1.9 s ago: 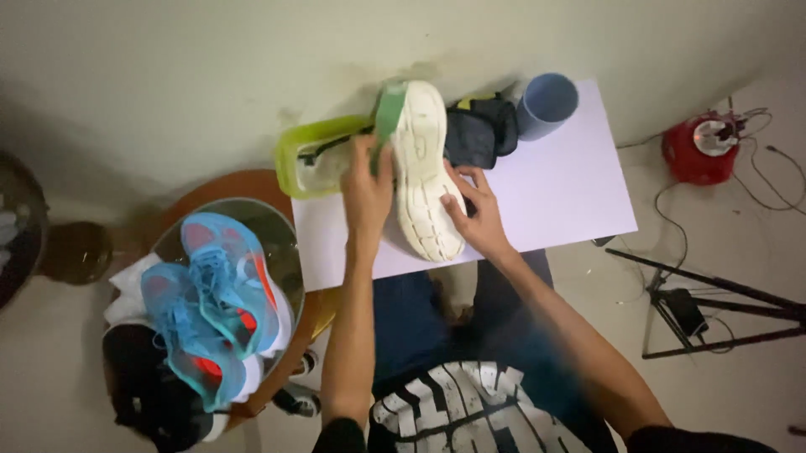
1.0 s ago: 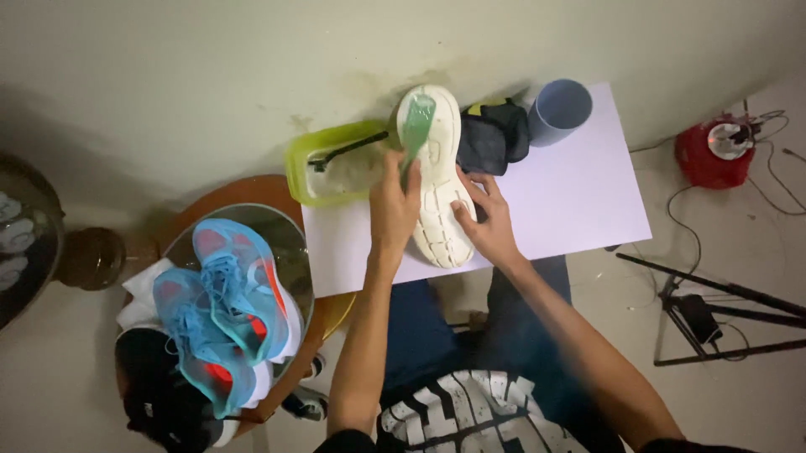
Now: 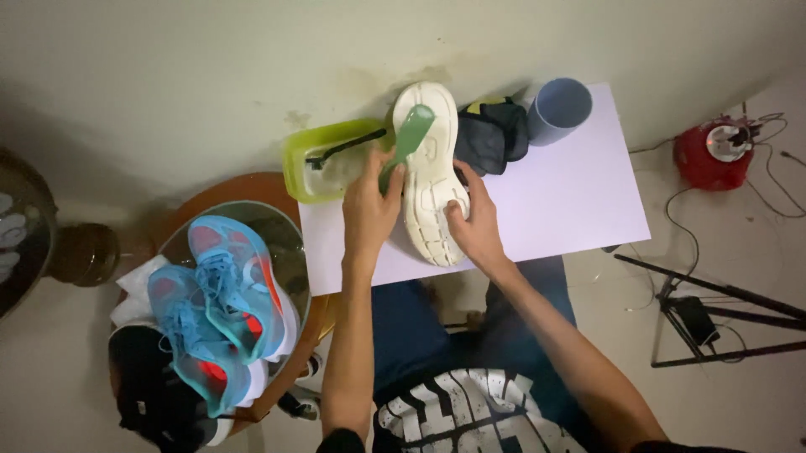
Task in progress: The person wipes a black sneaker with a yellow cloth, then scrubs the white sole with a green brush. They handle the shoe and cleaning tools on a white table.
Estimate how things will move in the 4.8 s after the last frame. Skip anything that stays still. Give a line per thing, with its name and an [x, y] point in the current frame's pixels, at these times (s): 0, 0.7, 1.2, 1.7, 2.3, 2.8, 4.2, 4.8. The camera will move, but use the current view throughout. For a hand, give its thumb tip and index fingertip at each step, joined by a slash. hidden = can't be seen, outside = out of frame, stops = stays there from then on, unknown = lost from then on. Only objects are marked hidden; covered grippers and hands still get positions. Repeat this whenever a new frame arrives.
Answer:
green scrubbing brush: [409, 137] [406, 135] [400, 111] [407, 111] [416, 120] [399, 120] [416, 150] [410, 106]
left hand: [404, 165]/[396, 159] [409, 157]/[394, 153] [400, 140]/[388, 138] [402, 134]/[388, 118] [417, 142]/[414, 135] [404, 147]/[403, 149] [411, 170]/[414, 159] [410, 132]/[413, 117]
right hand: [451, 201]/[456, 159] [435, 196]/[455, 154] stops

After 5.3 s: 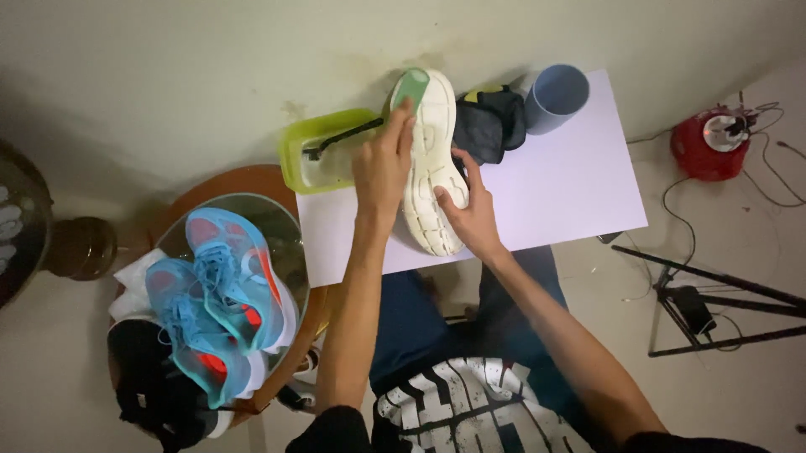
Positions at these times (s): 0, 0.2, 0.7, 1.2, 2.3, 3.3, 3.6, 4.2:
green scrubbing brush: [408, 96] [414, 141] [408, 126] [393, 97] [398, 98] [426, 168] [415, 111] [418, 134]
left hand: [412, 126]/[412, 109] [416, 163]/[417, 152] [403, 152]/[407, 139] [398, 127]/[398, 118] [403, 133]/[402, 129] [417, 183]/[425, 176] [406, 145]/[417, 133] [417, 157]/[417, 150]

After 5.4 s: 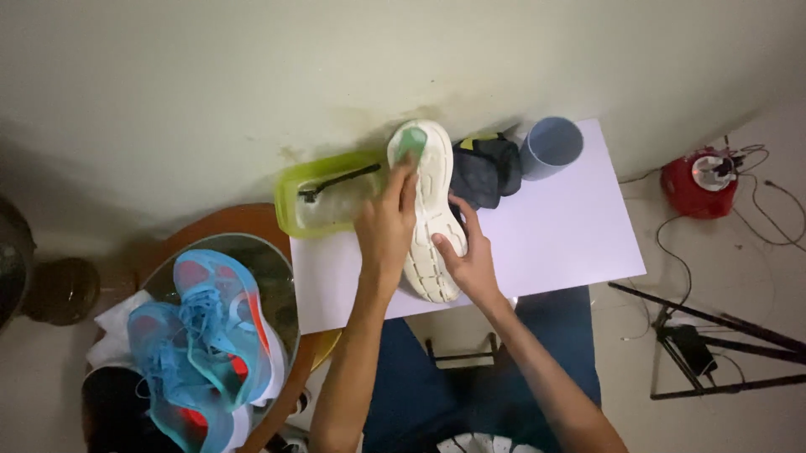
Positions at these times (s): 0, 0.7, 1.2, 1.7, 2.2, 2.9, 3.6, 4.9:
green scrubbing brush: [409, 148] [400, 155] [399, 150] [404, 167] [410, 168] [409, 147] [415, 150] [421, 136]
left hand: [415, 180]/[414, 164] [410, 192]/[405, 180] [404, 184]/[403, 172] [411, 195]/[409, 187] [410, 197]/[409, 184] [411, 180]/[410, 166] [419, 186]/[417, 169] [429, 167]/[426, 149]

